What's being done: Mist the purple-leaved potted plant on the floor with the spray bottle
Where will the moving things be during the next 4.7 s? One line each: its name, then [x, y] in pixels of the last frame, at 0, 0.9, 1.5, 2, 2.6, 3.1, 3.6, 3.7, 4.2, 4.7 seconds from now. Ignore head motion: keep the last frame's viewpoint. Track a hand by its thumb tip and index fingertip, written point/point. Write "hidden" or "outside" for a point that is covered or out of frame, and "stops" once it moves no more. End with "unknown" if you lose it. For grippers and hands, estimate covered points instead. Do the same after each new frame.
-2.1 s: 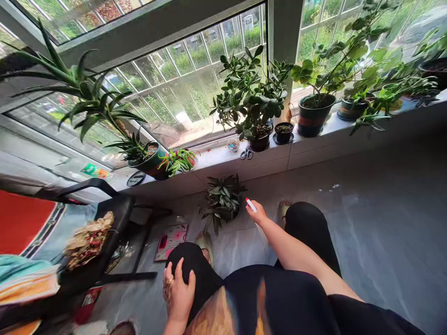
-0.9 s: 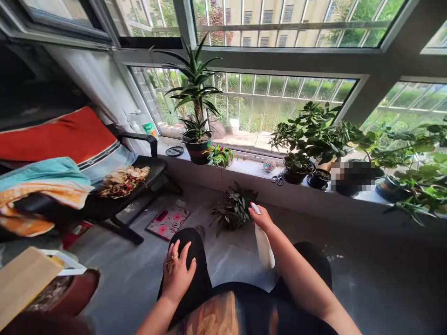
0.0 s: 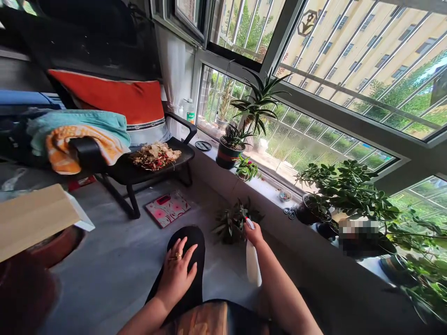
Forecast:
white spray bottle with red nozzle: [252, 256] [262, 263] [263, 276] [259, 279] [262, 279] [262, 289] [261, 290] [259, 286] [250, 266] [224, 277]
left hand: [191, 260]/[196, 246] [191, 260]/[196, 247] [191, 260]/[197, 246] [191, 260]/[196, 247] [191, 260]/[196, 247] [192, 260]/[196, 246] [192, 260]/[195, 246] [192, 260]/[195, 246] [232, 278]/[236, 250] [235, 260]/[232, 249]
right hand: [242, 222]/[246, 228] [260, 229]/[261, 232] [258, 240]/[259, 245] [253, 245]/[255, 250] [256, 246]/[257, 250] [256, 253]/[257, 257] [254, 255]/[255, 261] [251, 254]/[252, 258] [247, 251]/[249, 240] [238, 276]/[246, 247]

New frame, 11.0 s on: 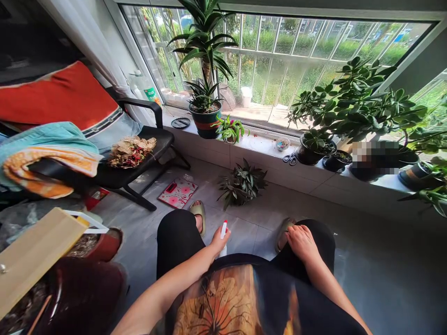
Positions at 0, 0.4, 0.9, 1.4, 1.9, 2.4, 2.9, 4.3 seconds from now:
white spray bottle with red nozzle: [223, 238] [226, 238] [232, 237] [231, 235] [232, 236] [227, 231] [234, 216] [234, 213]
left hand: [232, 231]/[229, 231] [235, 233]/[233, 229] [240, 236]/[239, 230] [240, 231]/[237, 232] [241, 234]/[240, 231] [238, 226]/[238, 217] [240, 217]/[242, 210] [238, 214]/[241, 206]
right hand: [288, 232]/[289, 235] [287, 232]/[288, 235] [288, 232]/[289, 236] [289, 233]/[290, 237] [289, 233]/[290, 237] [275, 221]/[273, 218] [252, 199]/[252, 193] [237, 207]/[233, 199]

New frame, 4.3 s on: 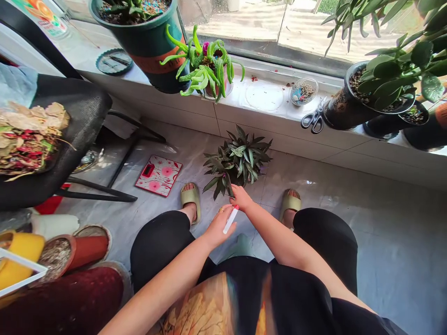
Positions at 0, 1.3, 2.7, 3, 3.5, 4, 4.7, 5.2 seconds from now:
right hand: [232, 200]/[226, 188] [257, 182]/[251, 175] [227, 190]/[226, 176] [224, 190]/[225, 175] [235, 190]/[232, 178] [229, 191]/[227, 180] [244, 176]/[243, 163] [248, 173]/[246, 158]

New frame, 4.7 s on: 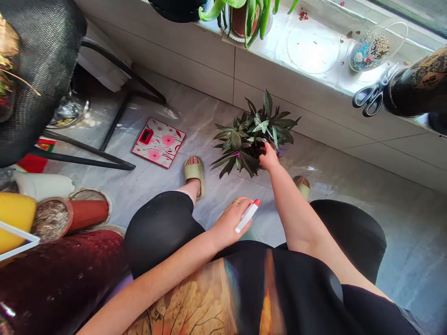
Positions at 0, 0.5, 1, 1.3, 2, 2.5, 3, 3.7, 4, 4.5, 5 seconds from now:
white spray bottle with red nozzle: [246, 218] [247, 217] [247, 219] [247, 219] [250, 219] [250, 217] [251, 218] [254, 219] [256, 218] [260, 214] [259, 213]
left hand: [251, 220]/[257, 208] [251, 220]/[258, 207] [250, 221]/[258, 208] [250, 222]/[258, 207] [253, 219]/[260, 208] [254, 219]/[261, 208] [255, 219]/[263, 207] [259, 220]/[265, 209] [262, 221]/[268, 209] [266, 217]/[272, 205] [266, 215]/[272, 203]

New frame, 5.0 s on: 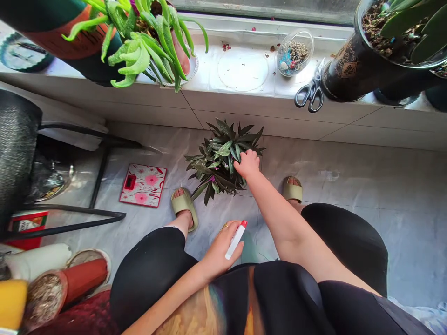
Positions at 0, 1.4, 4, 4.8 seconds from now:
white spray bottle with red nozzle: [234, 242] [236, 242] [232, 237] [228, 294]
left hand: [242, 243]/[247, 226] [243, 241]/[248, 225] [240, 238]/[243, 223] [250, 287]/[228, 245]
right hand: [235, 162]/[238, 158] [229, 174]/[233, 165] [241, 155]/[242, 152] [239, 322]/[229, 275]

